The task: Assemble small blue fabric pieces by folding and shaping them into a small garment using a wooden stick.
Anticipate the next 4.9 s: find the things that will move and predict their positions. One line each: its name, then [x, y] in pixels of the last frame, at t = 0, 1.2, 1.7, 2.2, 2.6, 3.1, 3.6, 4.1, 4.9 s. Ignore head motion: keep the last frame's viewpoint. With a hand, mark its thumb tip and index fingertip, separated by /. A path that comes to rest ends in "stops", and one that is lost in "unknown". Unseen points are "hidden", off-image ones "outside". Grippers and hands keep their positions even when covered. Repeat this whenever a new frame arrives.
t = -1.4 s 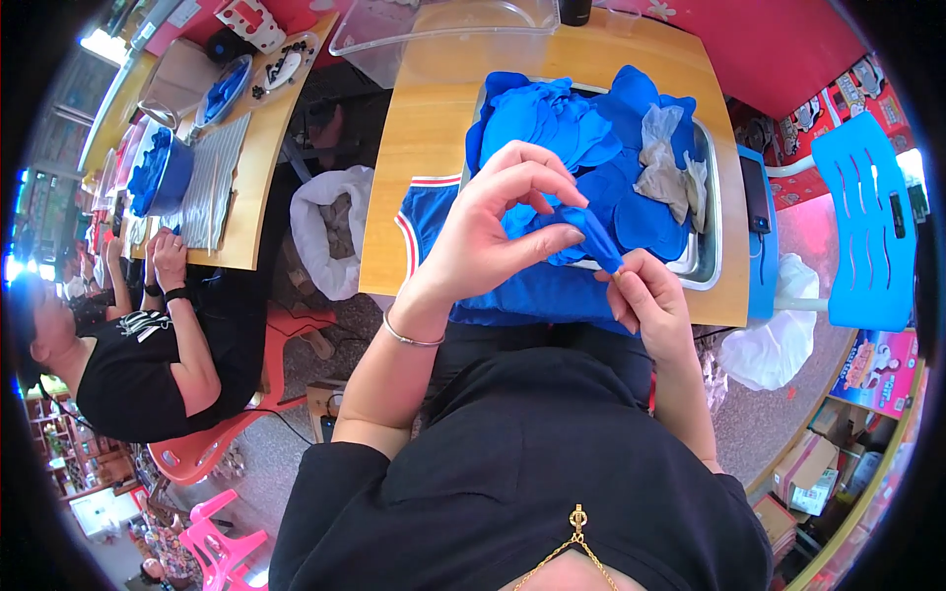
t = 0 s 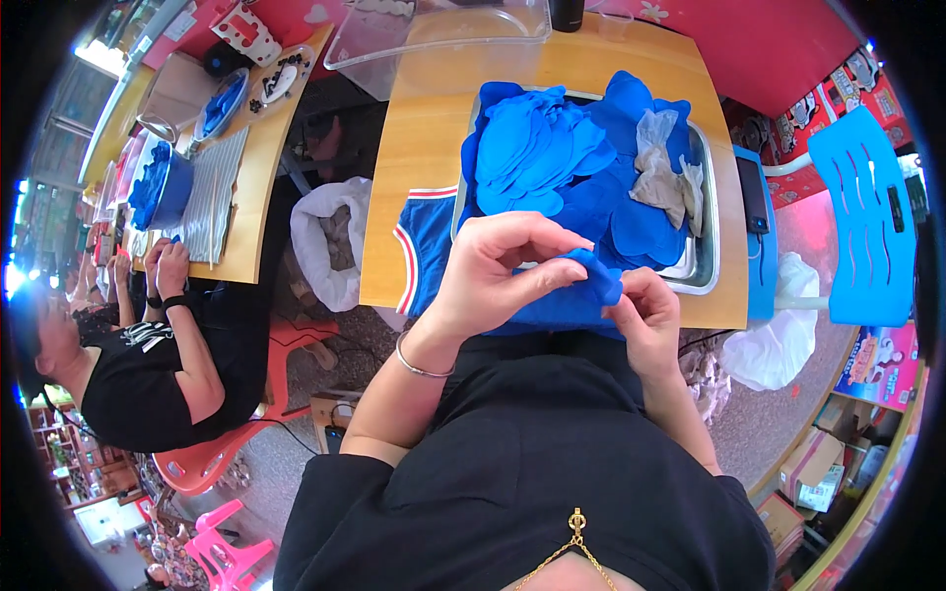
small blue fabric piece: [596, 275] [609, 285] [599, 288] [569, 274] [567, 275] [560, 246] [547, 251] [555, 256] [593, 268]
wooden stick: hidden hidden hidden hidden [596, 301] [631, 267] [644, 259] [645, 265] [644, 269]
left hand: [581, 274]/[587, 245] [597, 284]/[598, 259] [585, 282]/[592, 260] [553, 261]/[553, 253] [538, 257]/[536, 255] [512, 213]/[517, 215] [559, 261]/[557, 238] [550, 253]/[522, 212] [583, 280]/[589, 262]
right hand: [614, 294]/[613, 287] [624, 296]/[620, 288] [618, 300]/[613, 293] [601, 296]/[598, 289] [601, 302]/[599, 299] [605, 297]/[608, 254] [590, 282]/[603, 261] [601, 277]/[602, 263] [601, 276]/[613, 261]

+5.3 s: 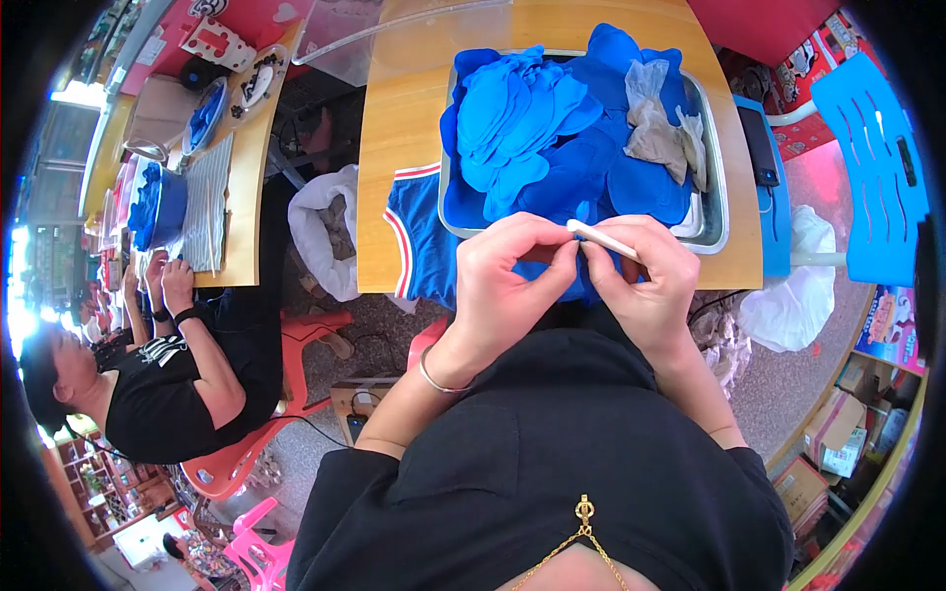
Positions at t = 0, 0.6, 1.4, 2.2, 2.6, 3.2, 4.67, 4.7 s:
small blue fabric piece: [578, 244] [561, 257] [595, 275] [511, 240] [576, 246] [558, 238] [558, 251] [557, 251]
wooden stick: [612, 244] [644, 255] [638, 284] [613, 272] [616, 239] [630, 255] [595, 269] [593, 269]
left hand: [574, 245]/[574, 233] [522, 205]/[526, 202] [553, 229]/[555, 227] [479, 189]/[489, 191] [547, 220]/[544, 216] [531, 222]/[520, 197] [551, 237]/[545, 225] [551, 239]/[546, 227]
right hand: [597, 240]/[599, 228] [664, 260]/[651, 249] [625, 275]/[614, 247] [639, 277]/[632, 251] [582, 285]/[612, 239] [658, 264]/[651, 234] [608, 277]/[606, 267] [604, 278]/[602, 272]

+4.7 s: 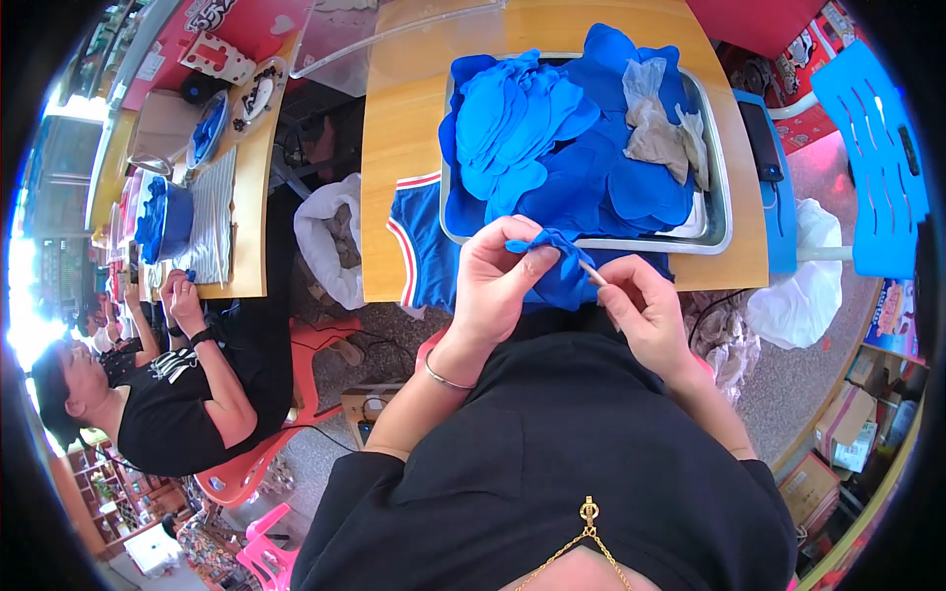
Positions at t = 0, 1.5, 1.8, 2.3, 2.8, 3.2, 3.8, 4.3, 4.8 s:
small blue fabric piece: [559, 259] [560, 271] [565, 291] [548, 300] [557, 305] [554, 310] [567, 304] [555, 306] [554, 312]
wooden stick: [596, 275] [585, 280] [587, 299] [579, 303] [585, 300] [585, 307] [592, 297] [587, 307] [584, 309]
left hand: [552, 247]/[547, 235] [553, 253]/[544, 253] [562, 279]/[554, 274] [558, 289]/[554, 264] [550, 304]/[554, 280] [565, 303]/[565, 272] [565, 305]/[570, 280] [569, 295]/[565, 275] [567, 297]/[565, 275]
right hand: [607, 284]/[605, 277] [590, 292]/[590, 286] [589, 309]/[592, 299] [585, 311]/[582, 302] [586, 303]/[589, 291] [585, 317]/[589, 307] [590, 302]/[603, 290] [586, 315]/[592, 306] [585, 319]/[588, 311]

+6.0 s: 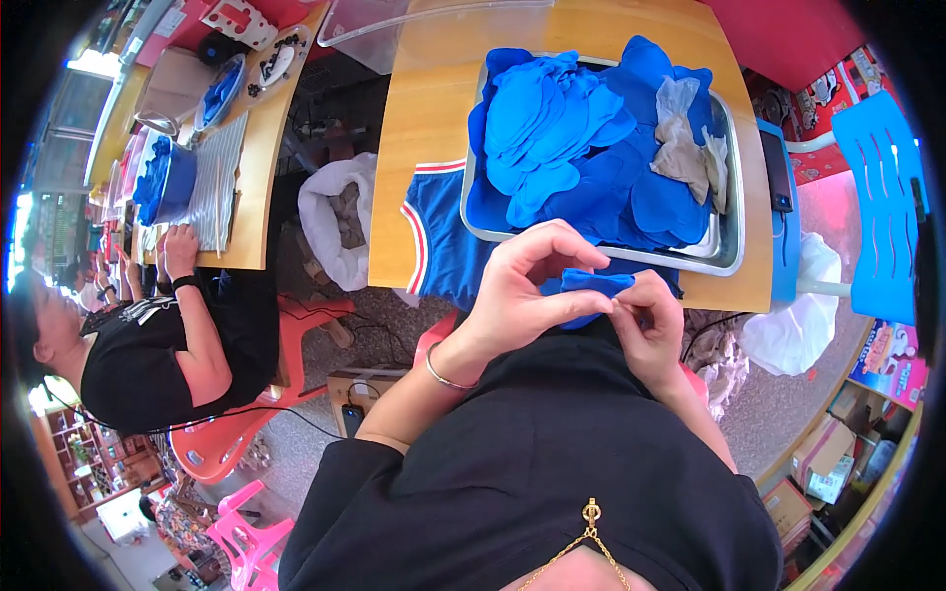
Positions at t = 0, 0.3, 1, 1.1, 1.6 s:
left hand: [609, 293]/[606, 267] [596, 290]/[593, 274] [607, 283]/[600, 265] [609, 285]/[603, 270] [620, 309]/[619, 268]

